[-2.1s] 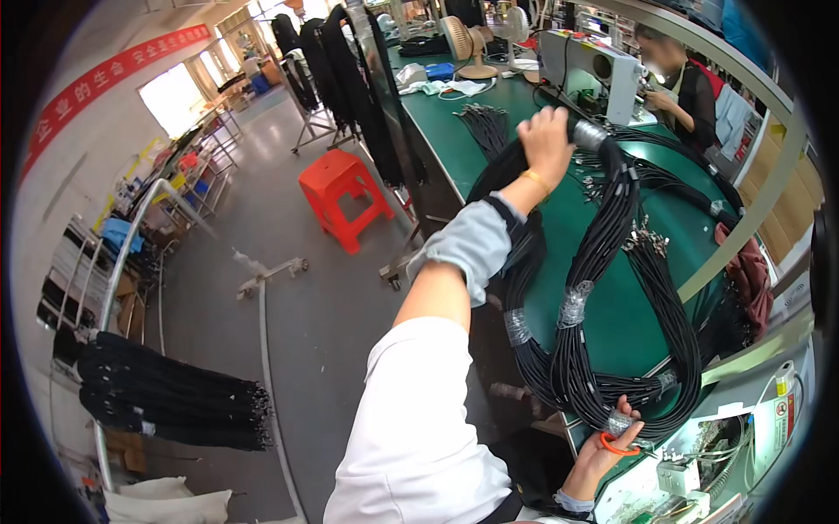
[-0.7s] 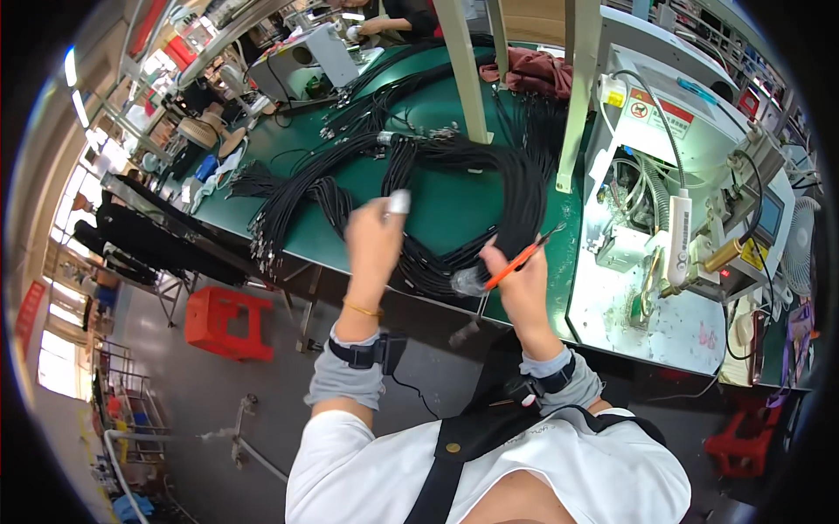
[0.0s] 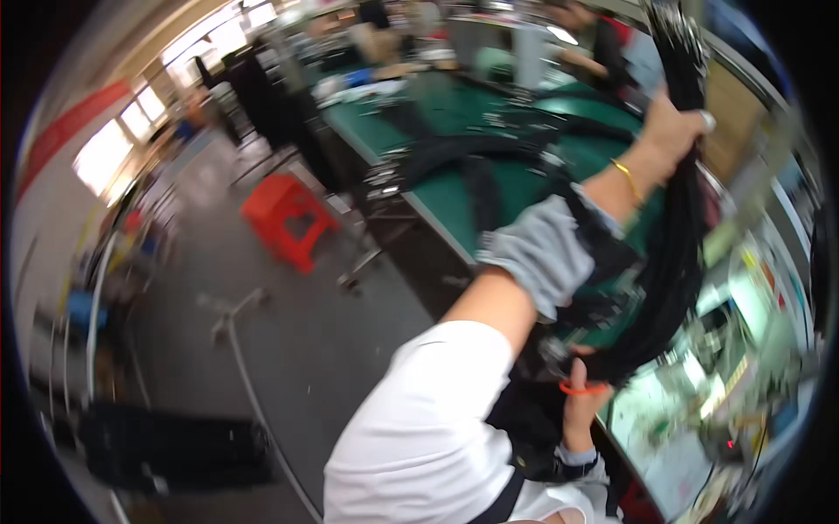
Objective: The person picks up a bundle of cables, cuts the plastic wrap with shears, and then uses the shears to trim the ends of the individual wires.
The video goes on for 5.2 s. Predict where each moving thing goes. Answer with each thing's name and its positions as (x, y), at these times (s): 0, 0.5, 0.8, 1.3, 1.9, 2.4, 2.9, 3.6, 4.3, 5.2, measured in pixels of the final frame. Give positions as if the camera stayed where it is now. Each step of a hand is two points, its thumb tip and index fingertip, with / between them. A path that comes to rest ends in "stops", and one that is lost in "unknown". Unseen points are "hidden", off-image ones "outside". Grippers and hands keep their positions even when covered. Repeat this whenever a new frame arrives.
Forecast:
orange-handled shears: (586, 389) (587, 349) (550, 346) (563, 451) (592, 479) (589, 411) (574, 339) (576, 405) outside (632, 518)
large plastic-wrapped black cable bundle: (616, 351) (541, 316) (520, 306) (524, 300) (523, 298) (528, 310) (535, 304) (540, 325) stops
small bunch of black cables with connectors: hidden hidden hidden hidden hidden (595, 331) (509, 243) (538, 310) (579, 443) (610, 471)
left hand: (706, 120)/(687, 91) (615, 254)/(617, 234) (511, 292)/(513, 289) (579, 330)/(589, 318) (574, 345)/(572, 327) (628, 334)/(624, 339) (503, 147)/(520, 171) (540, 302)/(564, 299) (579, 470)/(590, 457) (614, 485)/(624, 476)
right hand: (576, 360)/(580, 353) (584, 325)/(571, 316) (542, 331)/(527, 329) (549, 451)/(540, 449) (579, 474)/(570, 468) (576, 409)/(581, 394) (565, 342)/(569, 329) (560, 396)/(557, 389) (645, 502)/(658, 488) (620, 510)/(663, 484)

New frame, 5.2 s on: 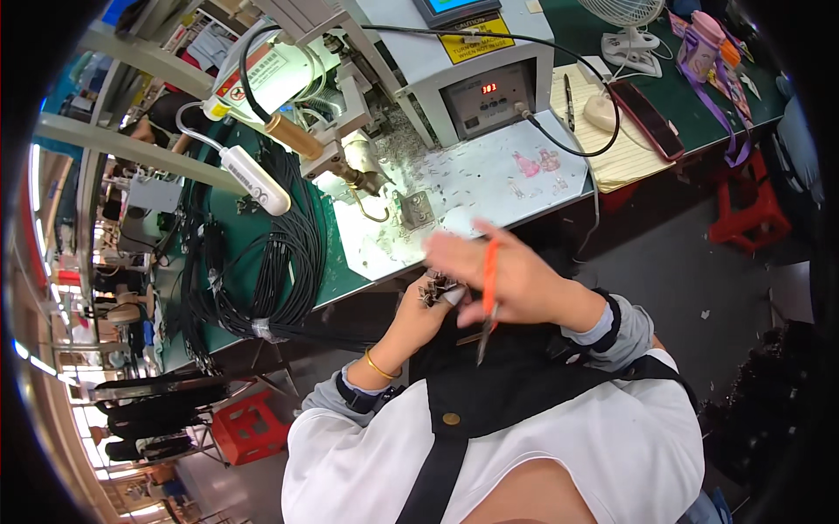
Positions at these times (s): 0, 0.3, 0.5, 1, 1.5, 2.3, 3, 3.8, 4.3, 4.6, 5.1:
orange-handled shears: (489, 296) (487, 275) (473, 260) (448, 290) (439, 274) (443, 270) (436, 286) (422, 199) (423, 200) (446, 221) (423, 256)
small bunch of black cables with connectors: (434, 291) (413, 283) (396, 283) (369, 282) (368, 284) (363, 279) (364, 259) (364, 224) (359, 221) (352, 258) (380, 290)
left hand: (461, 287)/(462, 268) (439, 279)/(442, 268) (423, 284)/(427, 273) (398, 281)/(398, 270) (403, 281)/(400, 266) (398, 278)/(393, 266) (392, 260)/(392, 251) (384, 216)/(386, 212) (383, 216)/(386, 214) (378, 247)/(381, 246) (409, 289)/(413, 283)
right hand: (464, 309)/(445, 246) (447, 286)/(439, 253) (442, 254)/(436, 250) (422, 269)/(419, 262) (414, 267)/(416, 260) (413, 270)/(428, 268) (421, 288)/(439, 291) (404, 205)/(414, 211) (406, 208)/(414, 210) (417, 222)/(425, 218) (396, 272)/(401, 269)

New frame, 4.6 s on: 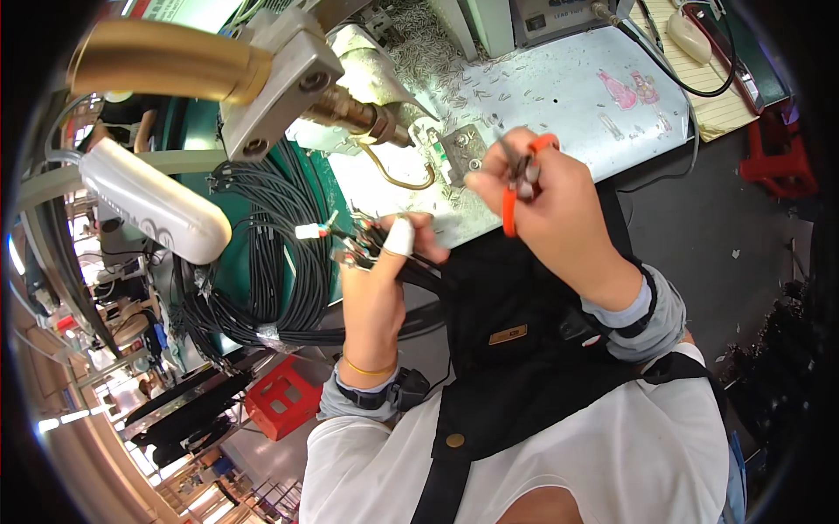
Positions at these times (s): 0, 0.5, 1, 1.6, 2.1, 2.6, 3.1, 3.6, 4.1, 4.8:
orange-handled shears: (519, 177) (488, 236) (520, 290) (514, 290) (507, 267) (499, 275) (490, 274) (469, 134) (467, 144) (487, 204)
small bunch of black cables with connectors: (371, 246) (421, 286) (411, 284) (399, 281) (411, 289) (397, 284) (390, 257) (382, 180) (381, 189) (416, 268)
left hand: (411, 224)/(413, 218) (465, 281)/(468, 268) (441, 291)/(435, 261) (438, 274)/(432, 258) (457, 272)/(443, 256) (445, 276)/(432, 259) (431, 251)/(425, 236) (412, 168)/(414, 162) (412, 176)/(416, 165) (456, 254)/(463, 238)
right hand: (472, 181)/(482, 173) (449, 267)/(454, 258) (482, 265)/(469, 258) (476, 265)/(480, 254) (470, 269)/(474, 253) (475, 288)/(499, 268) (465, 287)/(491, 280) (439, 147)/(456, 157) (440, 158)/(453, 160) (458, 218)/(468, 216)

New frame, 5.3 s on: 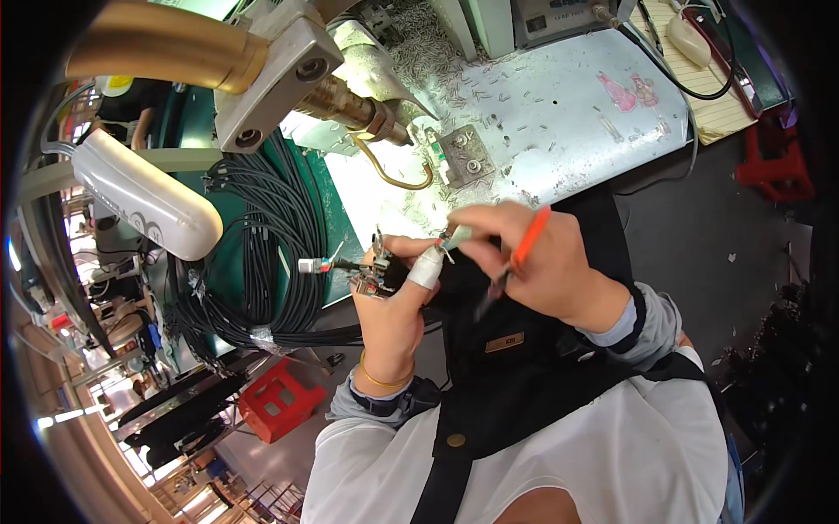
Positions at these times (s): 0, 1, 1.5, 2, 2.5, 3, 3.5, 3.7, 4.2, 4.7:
orange-handled shears: (515, 259) (502, 243) (481, 273) (483, 145) (466, 146) (499, 168) (509, 223) (520, 278) (511, 263) (488, 265)
small bunch of black cables with connectors: (380, 272) (389, 283) (379, 282) (376, 182) (377, 191) (370, 209) (397, 266) (387, 277) (425, 295) (379, 285)
left hand: (435, 261)/(431, 247) (441, 257)/(427, 245) (432, 263)/(422, 249) (414, 177)/(416, 165) (401, 173)/(409, 166) (415, 199)/(421, 183) (455, 268)/(459, 253) (443, 264)/(436, 254) (448, 264)/(442, 254) (431, 264)/(415, 249)
right hand: (473, 240)/(472, 223) (457, 249)/(464, 242) (461, 285)/(490, 270) (454, 157)/(472, 175) (441, 155)/(455, 160) (465, 167)/(471, 165) (476, 246)/(471, 232) (477, 249)/(474, 234) (471, 248)/(472, 240) (466, 275)/(495, 260)

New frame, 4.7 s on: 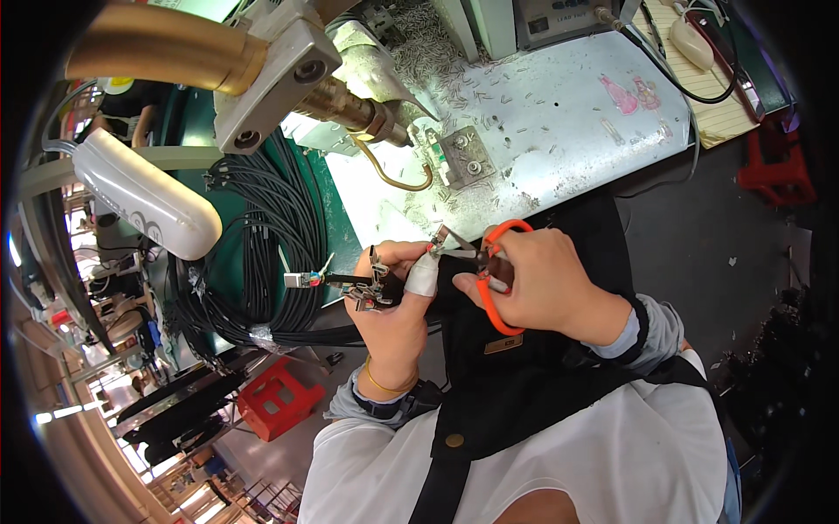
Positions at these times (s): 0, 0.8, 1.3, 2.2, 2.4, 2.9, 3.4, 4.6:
orange-handled shears: (488, 266) (468, 139) (468, 146) (533, 211) (511, 212) (521, 254) (510, 259) (515, 211)
small bunch of black cables with connectors: (379, 284) (373, 180) (374, 188) (412, 284) (408, 275) (394, 269) (412, 297) (373, 202)
left hand: (431, 265)/(415, 249) (414, 172)/(411, 160) (413, 172)/(409, 168) (469, 277)/(470, 252) (460, 272)/(457, 237) (444, 268)/(440, 240) (454, 268)/(442, 253) (415, 189)/(414, 184)
right hand: (466, 276)/(495, 261) (449, 148)/(459, 159) (442, 156)/(454, 156) (466, 246)/(472, 235) (468, 232)/(469, 209) (485, 248)/(473, 236) (473, 249)/(472, 239) (472, 210)/(492, 227)

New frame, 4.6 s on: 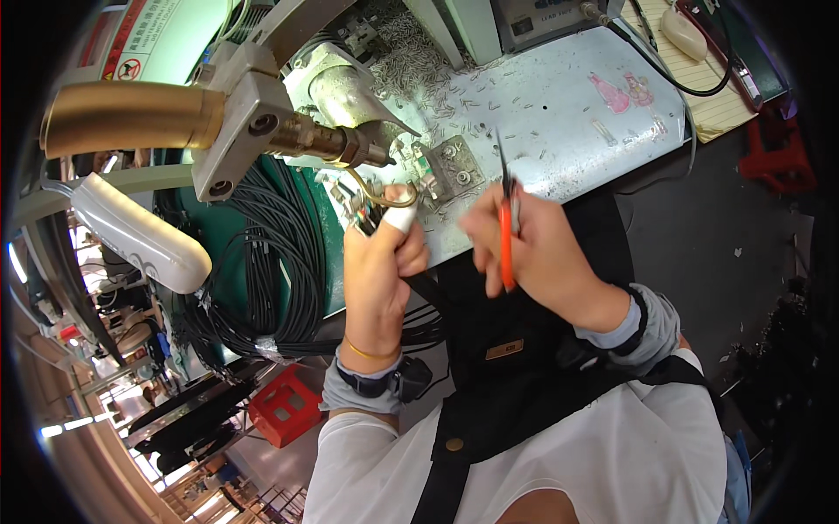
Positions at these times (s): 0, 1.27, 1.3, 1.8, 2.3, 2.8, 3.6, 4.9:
orange-handled shears: (507, 220) (513, 177) (515, 185) (502, 286) (499, 256) (481, 278) (460, 152) (505, 222)
small bunch of black cables with connectors: (366, 216) (360, 258) (364, 266) (383, 293) (395, 295) (376, 290) (365, 197) (425, 274)
left hand: (407, 202)/(406, 196) (414, 235)/(421, 220) (414, 242)/(419, 227) (432, 270)/(426, 259) (442, 271)/(428, 255) (433, 268)/(417, 254) (396, 183)/(401, 175) (470, 273)/(467, 248)
right hand: (463, 221)/(485, 237) (460, 192)/(467, 188) (461, 201)/(470, 194) (465, 254)/(469, 242) (459, 252)/(462, 248) (465, 289)/(491, 271) (433, 166)/(444, 171) (470, 231)/(470, 216)

